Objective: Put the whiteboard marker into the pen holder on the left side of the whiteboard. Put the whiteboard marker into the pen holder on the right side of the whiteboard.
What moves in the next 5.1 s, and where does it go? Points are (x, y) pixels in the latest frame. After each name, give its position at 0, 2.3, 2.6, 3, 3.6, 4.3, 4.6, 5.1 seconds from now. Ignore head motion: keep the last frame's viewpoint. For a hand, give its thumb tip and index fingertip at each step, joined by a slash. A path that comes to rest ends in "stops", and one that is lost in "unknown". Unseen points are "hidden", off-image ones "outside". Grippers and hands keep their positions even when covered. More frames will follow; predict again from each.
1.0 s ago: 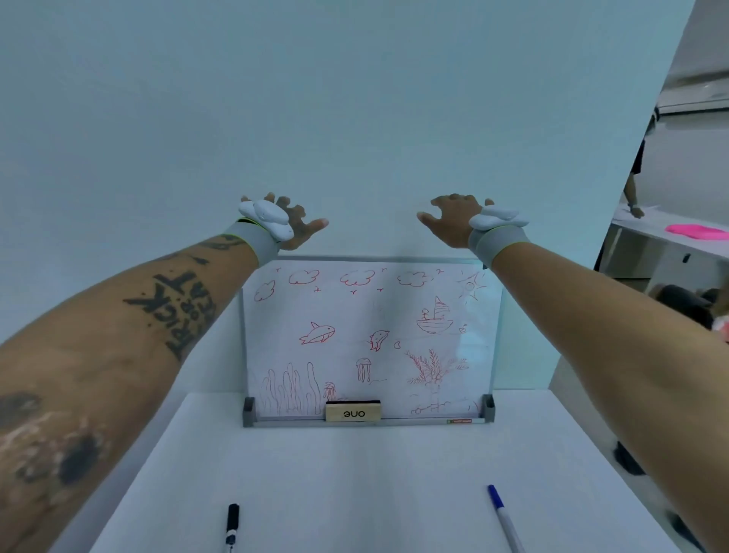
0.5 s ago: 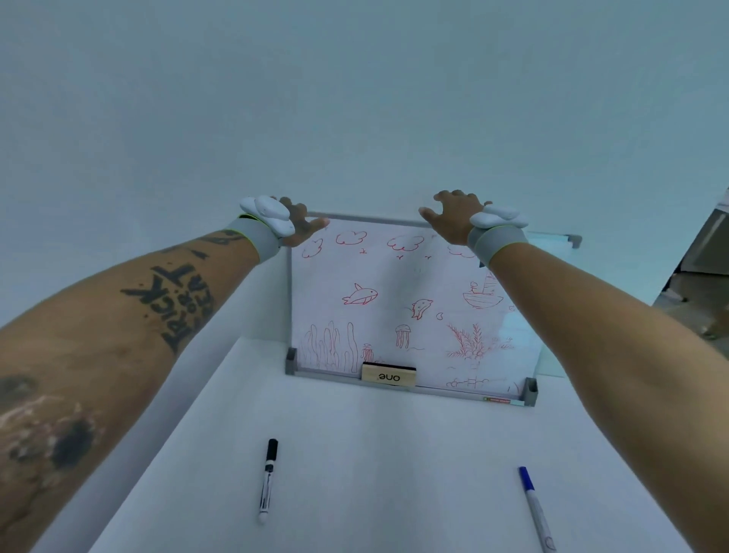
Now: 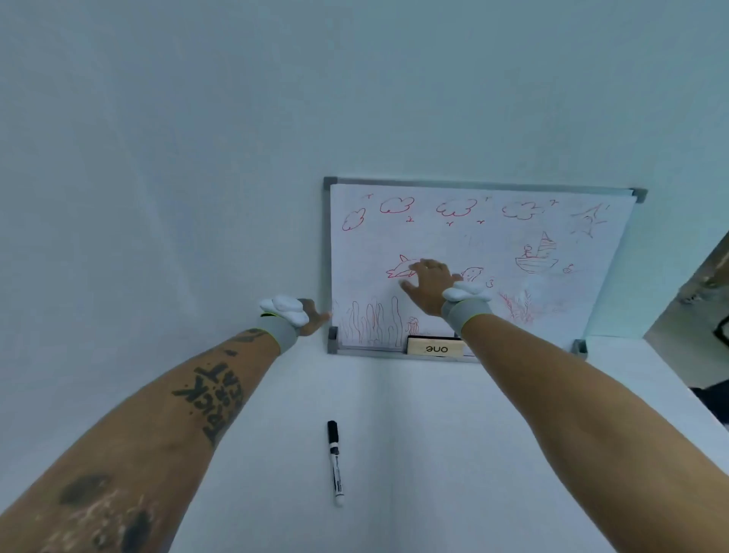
black-capped whiteboard marker: (336, 462) (328, 312) (330, 318) stops
left hand: (329, 310)/(305, 328) (328, 297)/(328, 309) (332, 307)/(330, 320) (335, 339)/(317, 349) (338, 329)/(327, 341) (387, 330)/(366, 329) (433, 330)/(413, 336) unknown
right hand: (402, 280)/(412, 267) (368, 410)/(382, 385) (368, 409)/(382, 385) (366, 411)/(378, 387) (412, 331)/(420, 339) (485, 299)/(492, 321) (532, 313)/(535, 320) (630, 315)/(625, 321)

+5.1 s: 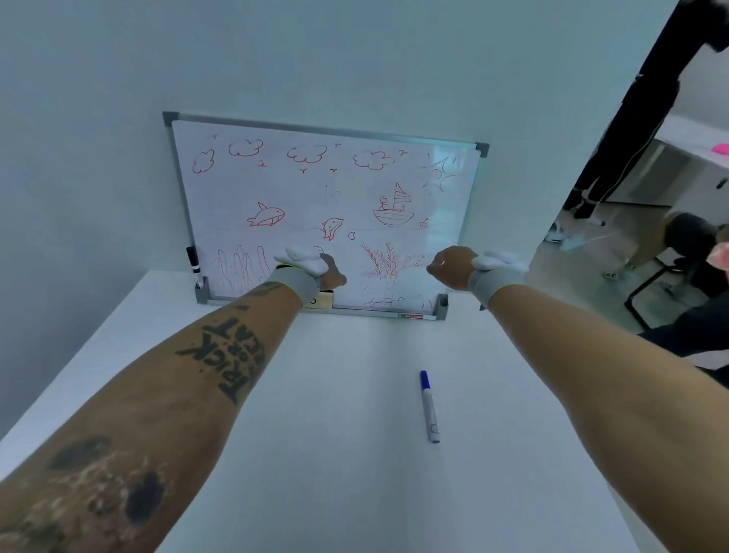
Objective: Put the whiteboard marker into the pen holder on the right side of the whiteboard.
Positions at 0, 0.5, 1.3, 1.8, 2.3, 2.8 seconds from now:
blue-capped whiteboard marker: (429, 406) (429, 406) (430, 406) (436, 271) (448, 271) (446, 284)
right hand: (435, 263)/(440, 271) (439, 309)/(441, 321) (412, 390)/(421, 382) (438, 260)/(438, 253) (457, 262)/(457, 252) (451, 280)/(452, 273)

